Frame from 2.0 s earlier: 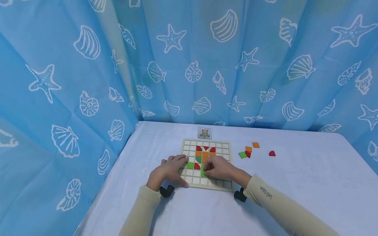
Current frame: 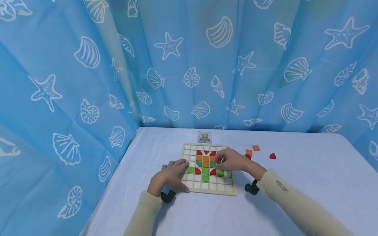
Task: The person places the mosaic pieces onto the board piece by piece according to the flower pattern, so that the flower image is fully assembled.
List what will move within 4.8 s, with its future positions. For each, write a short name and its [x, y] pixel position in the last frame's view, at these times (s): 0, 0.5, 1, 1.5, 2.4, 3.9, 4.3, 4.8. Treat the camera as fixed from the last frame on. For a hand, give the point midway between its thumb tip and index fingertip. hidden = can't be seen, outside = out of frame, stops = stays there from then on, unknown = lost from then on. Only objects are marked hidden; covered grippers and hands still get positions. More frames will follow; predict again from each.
orange square tile: [256, 148] [256, 148] hidden hidden [256, 147] [257, 141] [252, 140] [242, 141]
right hand: [216, 164] [228, 160] [237, 153] [246, 144] [255, 146] [254, 142] [250, 139] [242, 138]

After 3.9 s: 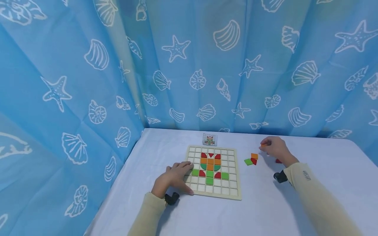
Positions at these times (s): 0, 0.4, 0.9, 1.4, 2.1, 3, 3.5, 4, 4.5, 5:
orange square tile: [263, 146] [258, 144] [247, 144] [233, 146] [208, 167] [201, 181] stops
right hand: [260, 146] [255, 143] [247, 142] [232, 144] [210, 165] [205, 178] [205, 179] [205, 177] [217, 166] [234, 158]

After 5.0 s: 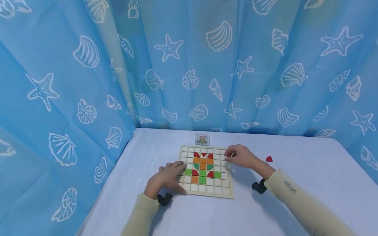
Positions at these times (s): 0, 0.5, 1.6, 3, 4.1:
red quarter-circle tile: [269, 159] hidden [268, 160] [267, 158] [222, 160]
right hand: [226, 157] [247, 149] [265, 158] [265, 159] [221, 159]

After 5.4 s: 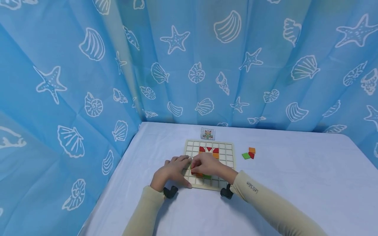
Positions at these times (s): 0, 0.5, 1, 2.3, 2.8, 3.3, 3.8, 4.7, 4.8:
right hand: [194, 167] [194, 169] [194, 174] [194, 173] [194, 172] [193, 171] [196, 165] [234, 148] [237, 148]

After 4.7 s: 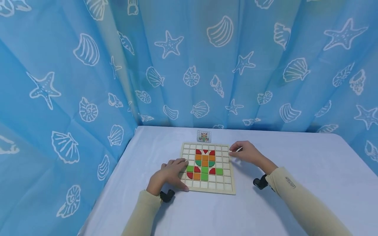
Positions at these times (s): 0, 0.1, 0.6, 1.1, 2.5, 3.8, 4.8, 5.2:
orange square tile: hidden hidden hidden [247, 151] [248, 150] [236, 147] [214, 165] [212, 175]
right hand: [230, 150] [233, 150] [245, 150] [247, 151] [248, 149] [235, 146] [214, 163] [213, 170]

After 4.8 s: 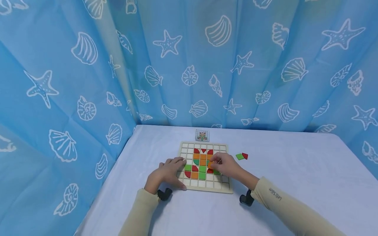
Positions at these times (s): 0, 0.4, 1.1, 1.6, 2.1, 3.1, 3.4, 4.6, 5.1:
orange square tile: [211, 165] [210, 175] stops
right hand: [212, 162] [211, 170] [210, 174] [209, 174] [209, 175] [218, 166] [221, 162] [246, 154] [246, 153]

